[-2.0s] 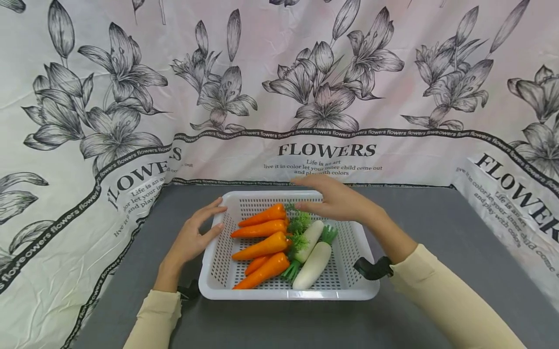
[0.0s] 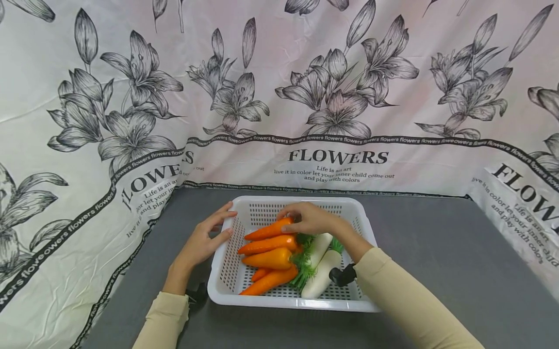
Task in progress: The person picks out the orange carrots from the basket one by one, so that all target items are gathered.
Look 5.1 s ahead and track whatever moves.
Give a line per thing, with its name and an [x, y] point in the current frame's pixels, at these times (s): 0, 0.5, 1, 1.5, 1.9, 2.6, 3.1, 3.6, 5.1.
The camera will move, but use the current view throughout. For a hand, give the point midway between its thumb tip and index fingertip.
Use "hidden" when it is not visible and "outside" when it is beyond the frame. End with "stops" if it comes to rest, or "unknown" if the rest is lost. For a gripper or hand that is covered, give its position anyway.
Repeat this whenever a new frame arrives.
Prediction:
orange carrot: [272, 230] [280, 230] [298, 213] [349, 191] [381, 207] [383, 213] [386, 212] [386, 212] [390, 215]
right hand: [284, 226] [292, 228] [313, 211] [363, 194] [388, 210] [388, 216] [392, 216] [392, 216] [313, 198]

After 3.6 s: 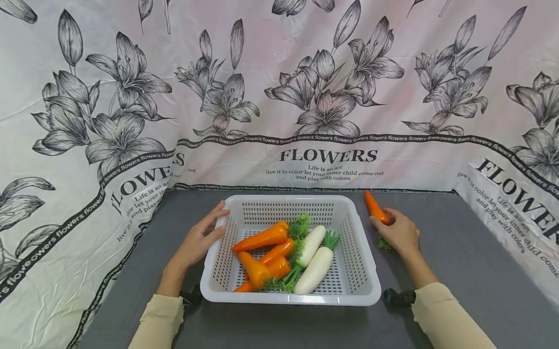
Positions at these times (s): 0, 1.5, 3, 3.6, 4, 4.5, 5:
orange carrot: [264, 238] [264, 238] [263, 241] [263, 234] [266, 228] [291, 212] [335, 194]
right hand: [382, 212] [304, 196] [276, 238] [277, 231] [280, 223] [305, 210] [347, 195]

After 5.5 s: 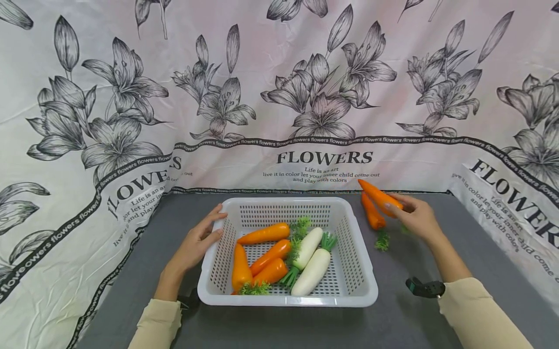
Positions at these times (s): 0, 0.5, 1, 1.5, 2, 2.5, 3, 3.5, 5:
orange carrot: [381, 198] [391, 213] stops
right hand: [390, 199] [400, 214] [401, 215] [396, 214] [397, 213] [397, 214] [397, 213] [395, 199] [285, 207]

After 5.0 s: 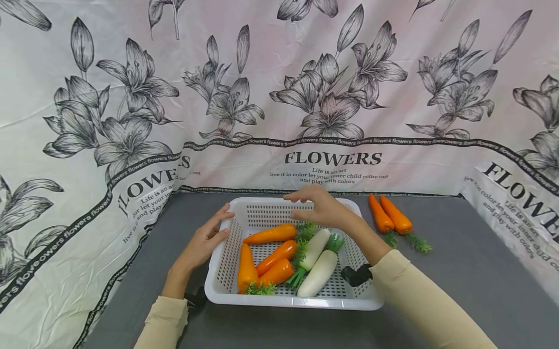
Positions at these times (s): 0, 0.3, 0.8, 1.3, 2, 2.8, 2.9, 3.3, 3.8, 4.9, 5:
orange carrot: [273, 235] [273, 235] [273, 235] [272, 237] [273, 236] [272, 237] [272, 237] [273, 236] [281, 228] [323, 199] [329, 195]
right hand: [292, 207] [287, 218] [287, 229] [288, 232] [288, 233] [287, 235] [286, 235] [287, 233] [294, 228] [340, 201] [347, 197]

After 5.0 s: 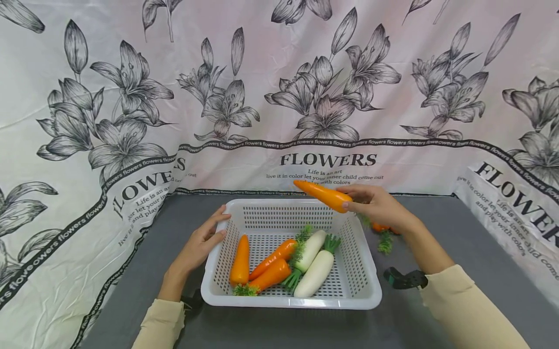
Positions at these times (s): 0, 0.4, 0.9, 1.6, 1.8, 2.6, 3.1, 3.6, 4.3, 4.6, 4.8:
orange carrot: [325, 196] [356, 185] [394, 196] [409, 215] stops
right hand: [342, 197] [373, 189] [406, 201] [419, 218] [417, 218] [418, 219] [417, 219] [415, 197] [337, 177] [309, 189] [296, 200]

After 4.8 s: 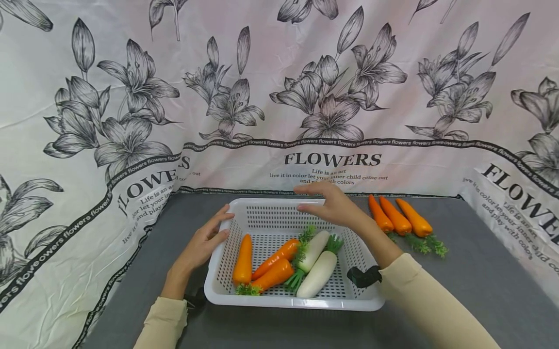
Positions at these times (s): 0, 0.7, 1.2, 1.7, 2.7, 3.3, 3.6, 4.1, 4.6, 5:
orange carrot: [278, 258] [278, 258] [278, 258] [279, 258] [279, 259] [294, 237] [307, 219] [351, 192] [396, 194] [423, 198]
right hand: [300, 200] [290, 228] [292, 241] [294, 248] [291, 252] [307, 231] [321, 215] [366, 193] [409, 197] [432, 201]

